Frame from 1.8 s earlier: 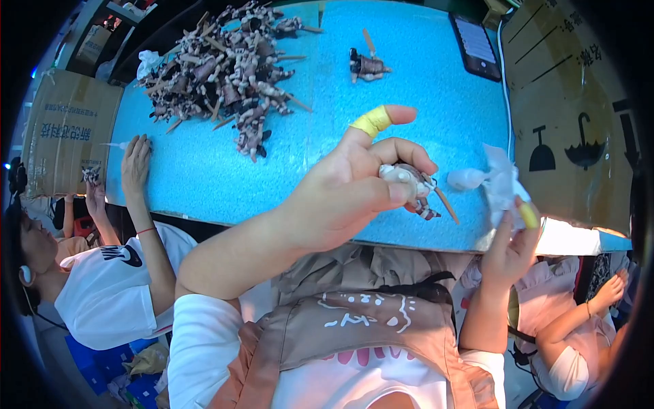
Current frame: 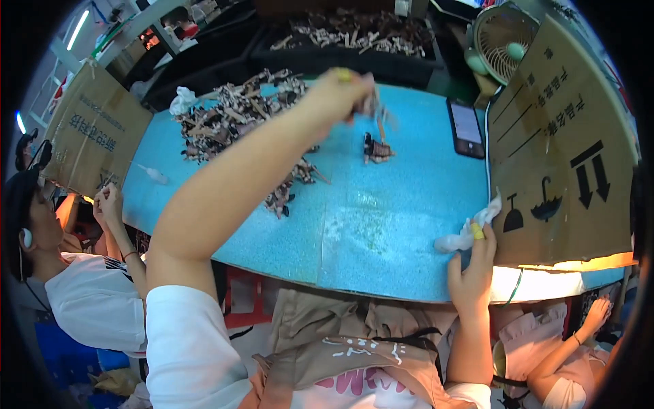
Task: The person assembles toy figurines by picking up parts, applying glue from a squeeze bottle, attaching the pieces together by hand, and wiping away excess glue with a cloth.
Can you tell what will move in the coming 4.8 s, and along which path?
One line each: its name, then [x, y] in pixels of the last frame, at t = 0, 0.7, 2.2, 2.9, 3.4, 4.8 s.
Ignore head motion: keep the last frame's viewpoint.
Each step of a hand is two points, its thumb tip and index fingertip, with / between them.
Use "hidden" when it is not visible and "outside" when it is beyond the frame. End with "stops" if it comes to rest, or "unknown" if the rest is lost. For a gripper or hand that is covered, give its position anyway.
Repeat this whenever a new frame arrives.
brown and white toy figurine: [377, 150] [383, 195] [403, 274] [403, 276] [403, 273] [370, 258]
translucent glue squeeze bottle: [450, 243] [478, 256] [443, 341] [445, 340] [451, 338] [430, 253]
crumpled white wiping cloth: [482, 219] [471, 209] stops
left hand: [373, 82]/[366, 81] [388, 180]/[392, 175] [412, 293]/[412, 264] [410, 294]/[410, 265] [411, 294]/[411, 262] [372, 264]/[366, 232]
right hand: [467, 253]/[476, 224] [463, 257]/[473, 245] [438, 370]/[453, 358] [433, 360]/[459, 354] [437, 360]/[459, 352] [423, 262]/[436, 246]

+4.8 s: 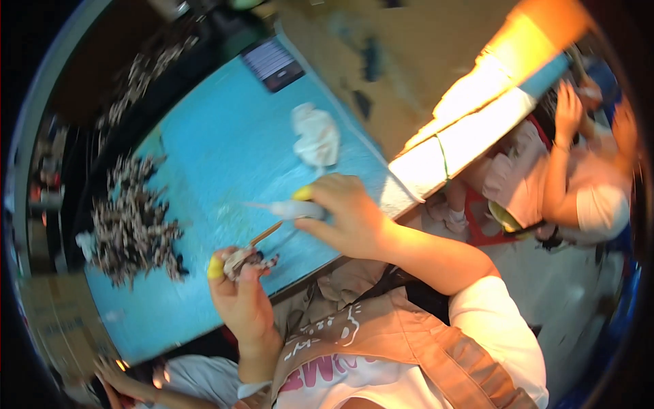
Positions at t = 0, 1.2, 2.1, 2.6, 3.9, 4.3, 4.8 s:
brown and white toy figurine: [246, 265] [293, 258] [320, 270] [316, 274] [323, 272] [320, 273] [315, 270]
translucent glue squeeze bottle: [301, 211] [290, 189] stops
small beige figurine part: hidden hidden [337, 258] [329, 273] [318, 253] [312, 255] [308, 251]
left hand: [251, 269]/[226, 247] [303, 264]/[290, 237] [330, 283]/[315, 258] [319, 290]/[307, 259] [327, 300]/[307, 241] [334, 305]/[303, 251] [331, 304]/[296, 242]
right hand: [305, 222]/[303, 198] [465, 73]/[464, 58] [340, 274]/[343, 256] [334, 277]/[334, 278] [338, 299]/[317, 240] [338, 305]/[317, 244] [331, 306]/[318, 241]

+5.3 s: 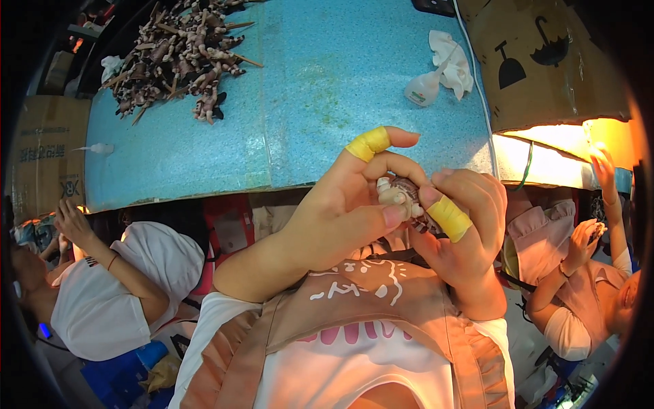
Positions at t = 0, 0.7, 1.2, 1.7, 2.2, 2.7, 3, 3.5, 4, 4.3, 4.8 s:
brown and white toy figurine: [403, 198] outside hidden hidden hidden hidden hidden hidden hidden hidden hidden
brown and white toy figurine: hidden hidden [270, 15] [333, 70] [381, 119] [392, 140] [395, 144] [392, 141] [388, 139] stops
translucent glue squeeze bottle: [422, 89] [422, 89] [422, 89] [458, 125] [484, 151] [473, 240] [467, 231] [460, 221] [469, 226] [471, 218] [467, 229]
left hand: [406, 208]/[409, 134] outside [268, 28]/[262, 9] [331, 81]/[326, 55] [382, 128]/[377, 94] [401, 161]/[402, 118] [397, 166]/[404, 123] [394, 163]/[400, 122] [396, 161]/[397, 119] [397, 162]/[395, 120] [402, 160]/[397, 117]
right hand: [414, 218]/[427, 190] [394, 158]/[403, 107] [396, 151]/[407, 116] [440, 147]/[462, 120] [487, 173]/[476, 138] [445, 277]/[494, 255] [468, 282]/[487, 259] [467, 280]/[481, 251] [452, 260]/[485, 254] [468, 256]/[493, 245] [456, 258]/[489, 258]

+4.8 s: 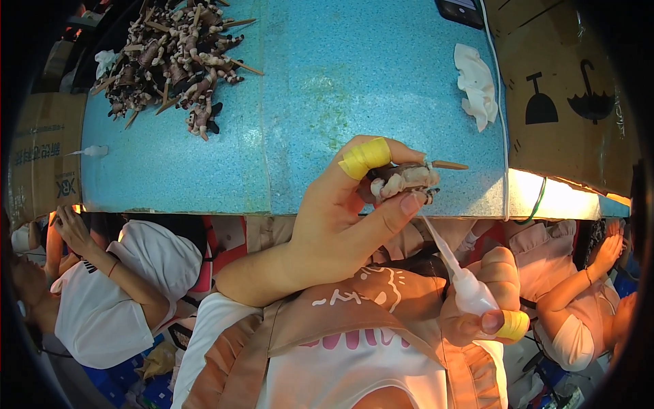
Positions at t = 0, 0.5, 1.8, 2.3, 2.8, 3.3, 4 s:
brown and white toy figurine: [403, 181] [377, 166] [389, 179] [433, 211] [426, 211] [427, 226] [413, 218]
translucent glue squeeze bottle: [473, 294] [506, 234] [452, 126] stops
small beige figurine part: hidden hidden hidden [470, 218] [457, 216] [436, 237] hidden
left hand: [416, 203]/[417, 155] [387, 188]/[384, 140] [389, 193]/[394, 153] [422, 229]/[430, 192] [423, 233]/[431, 195] [417, 252]/[439, 204] [410, 231]/[424, 200]
right hand: [456, 310]/[488, 317] [482, 229]/[509, 196] [569, 226]/[572, 209] [461, 227]/[485, 216] [450, 228]/[475, 222] [438, 241]/[450, 253] [429, 238]/[446, 217]

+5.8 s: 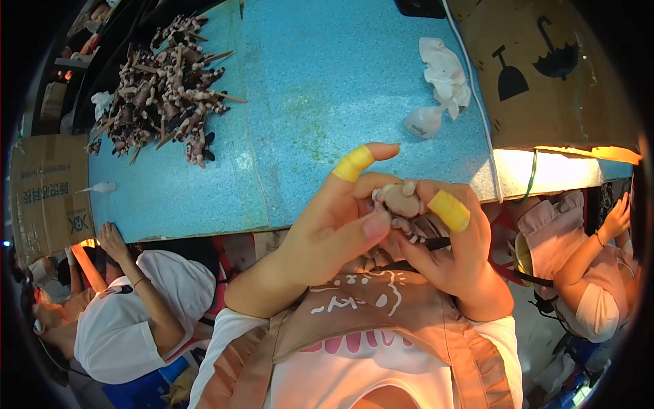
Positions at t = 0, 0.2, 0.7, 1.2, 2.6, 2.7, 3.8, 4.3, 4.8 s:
brown and white toy figurine: [400, 207] [386, 213] [372, 199] [197, 13] hidden hidden hidden hidden hidden
brown and white toy figurine: hidden hidden hidden hidden [388, 116] [392, 142] [396, 179] [394, 178] [387, 172]
translucent glue squeeze bottle: [423, 122] [423, 122] [423, 122] [423, 122] [472, 174] [494, 177] [459, 288] [464, 289] [475, 283]
small beige figurine part: [402, 200] [385, 209] hidden hidden hidden hidden hidden hidden hidden
left hand: [394, 227]/[392, 150] [388, 220]/[393, 156] [371, 210]/[378, 144] outside/[204, 3] [396, 152]/[393, 113] [403, 179]/[411, 142] [397, 203]/[407, 161] [396, 200]/[407, 159] [392, 196]/[396, 151]
right hand: [400, 236]/[423, 178] [398, 229]/[413, 189] [395, 242]/[437, 176] [402, 175]/[414, 130] [461, 193]/[486, 161] [483, 193]/[495, 141] [454, 328]/[468, 302] [455, 328]/[470, 302] [469, 322]/[482, 301]

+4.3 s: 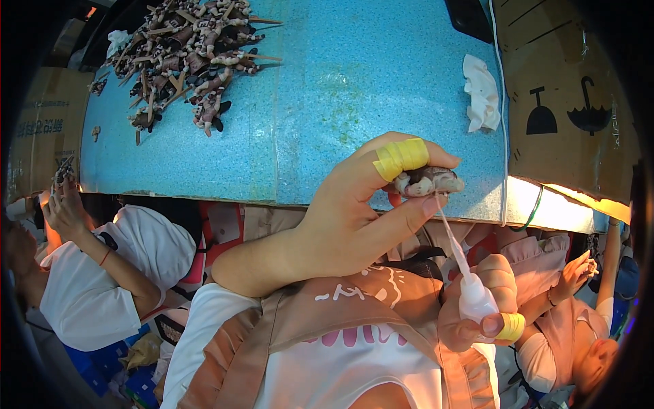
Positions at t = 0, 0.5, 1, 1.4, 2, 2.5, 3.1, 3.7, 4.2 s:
brown and white toy figurine: [428, 181] [422, 173] [422, 173] [423, 176] [402, 161] [359, 142] [375, 164] [389, 168] [396, 175]
translucent glue squeeze bottle: [476, 301] [485, 297] [487, 289] [476, 291] [497, 187] [456, 146] stops
left hand: [425, 202]/[445, 166] [422, 198]/[436, 156] [425, 196]/[434, 153] [427, 201]/[436, 154] [417, 191]/[423, 138] [358, 146]/[354, 102] [377, 172]/[376, 127] [390, 180]/[395, 140] [392, 187]/[394, 144]
right hand: [458, 337]/[474, 315] [471, 333]/[484, 315] [478, 323]/[489, 307] [455, 325]/[470, 303] [482, 200]/[493, 170] [522, 198]/[541, 206] [569, 118]/[572, 111] [576, 134]/[579, 127] [589, 198]/[593, 189]

